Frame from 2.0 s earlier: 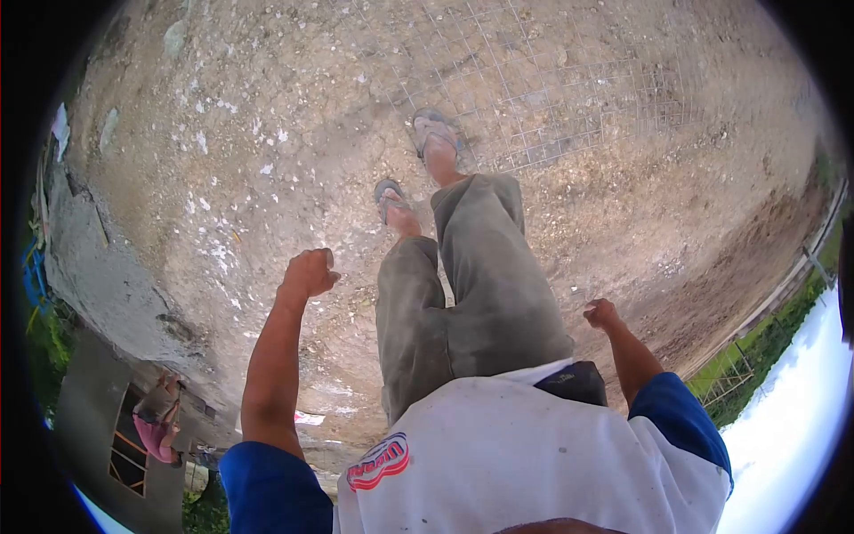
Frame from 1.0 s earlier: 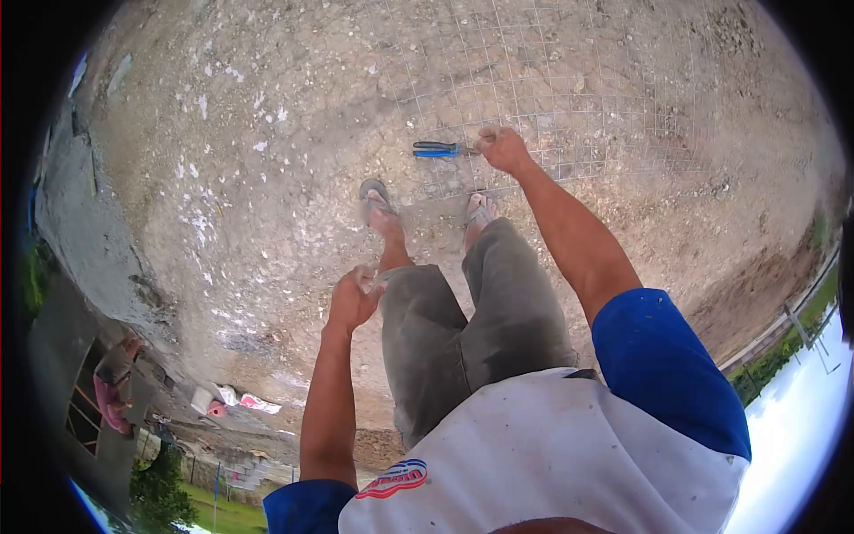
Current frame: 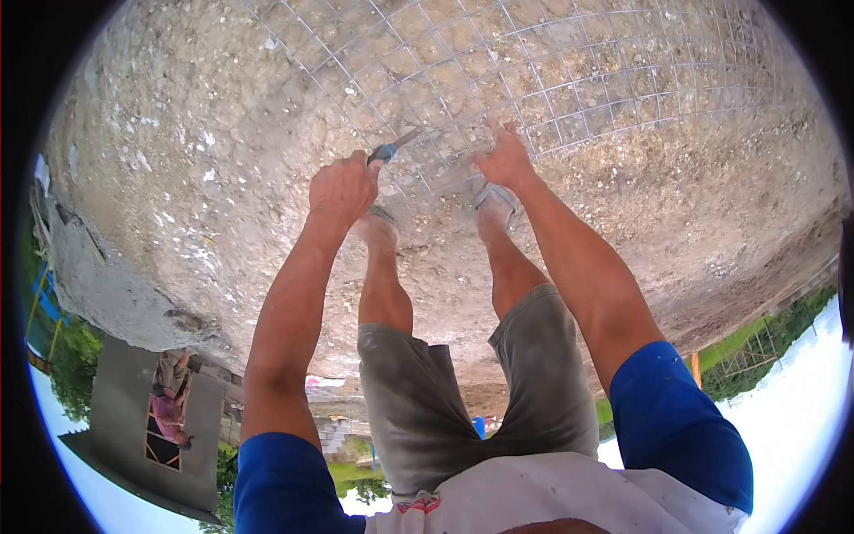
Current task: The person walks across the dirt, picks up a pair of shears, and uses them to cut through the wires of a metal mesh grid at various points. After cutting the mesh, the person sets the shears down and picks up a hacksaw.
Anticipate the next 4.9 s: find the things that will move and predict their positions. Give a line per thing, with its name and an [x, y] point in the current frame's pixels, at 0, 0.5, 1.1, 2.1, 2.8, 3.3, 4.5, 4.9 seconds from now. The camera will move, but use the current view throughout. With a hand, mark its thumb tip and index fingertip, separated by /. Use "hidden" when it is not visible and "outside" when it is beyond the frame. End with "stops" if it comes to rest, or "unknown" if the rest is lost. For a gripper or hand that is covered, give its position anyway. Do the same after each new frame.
blue-handled shears: [388, 150] [408, 130] [389, 135] [258, 222] [376, 135] [326, 168] [350, 156] [275, 232]
left hand: [376, 166]/[357, 170] [403, 146]/[385, 147] [392, 149]/[377, 142] [305, 440]/[301, 424] [376, 149]/[364, 144] [333, 197]/[324, 197] [360, 182]/[350, 157] [280, 378]/[268, 353]
right hand: [472, 156]/[490, 118] [474, 155]/[489, 126] [467, 148]/[484, 112] [485, 303]/[506, 228] [441, 159]/[454, 122] [440, 154]/[454, 111] [444, 161]/[452, 118] [582, 342]/[583, 324]

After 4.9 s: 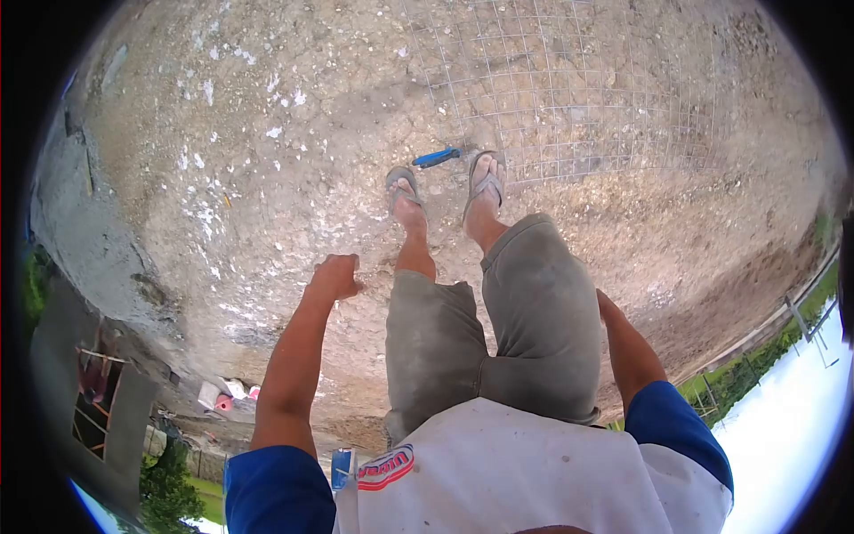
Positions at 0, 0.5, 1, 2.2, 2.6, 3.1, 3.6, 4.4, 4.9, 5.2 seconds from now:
blue-handled shears: [439, 156] [439, 156] [439, 156] [423, 174] [433, 161] [430, 156] [420, 159] stops
left hand: [362, 288]/[352, 266] [364, 364]/[353, 342] [371, 362]/[358, 349] [402, 195]/[405, 180] [414, 175]/[416, 162] [415, 168]/[418, 157] [391, 252]/[376, 220] [405, 467]/[401, 454] [258, 457]/[251, 438] [129, 414]/[132, 403]
right hand: [570, 304]/[569, 294] [571, 277]/[573, 264] [576, 276]/[580, 264] [477, 194]/[489, 174] [477, 190]/[487, 172] [476, 187]/[488, 169] [550, 262]/[555, 242] [546, 285]/[554, 261] [575, 241]/[582, 220] [431, 169]/[443, 137]

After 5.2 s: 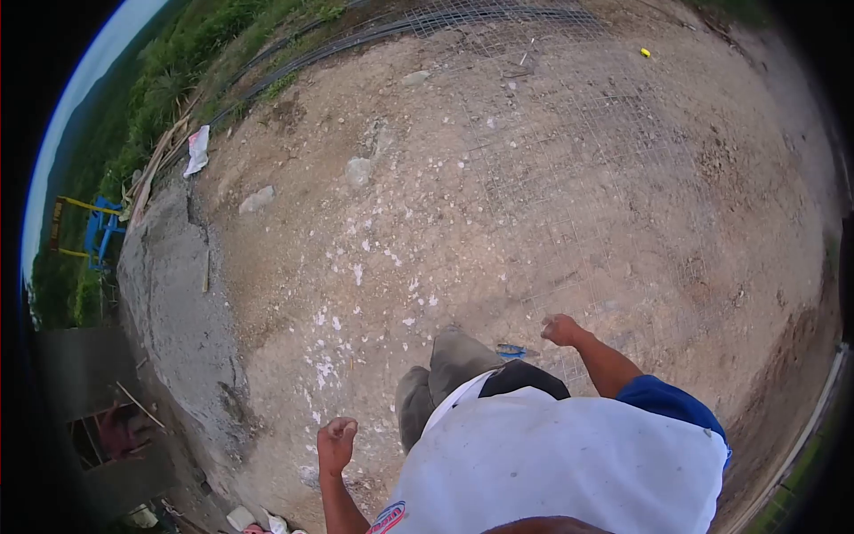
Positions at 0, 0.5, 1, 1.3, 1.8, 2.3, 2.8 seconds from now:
left hand: [354, 429]/[354, 426] [327, 342]/[347, 327] unknown
right hand: [545, 339]/[547, 326] [546, 354]/[553, 345] [563, 188]/[566, 188] [576, 152]/[580, 155] [514, 133]/[518, 142] [483, 137]/[483, 142] [456, 188]/[456, 196]

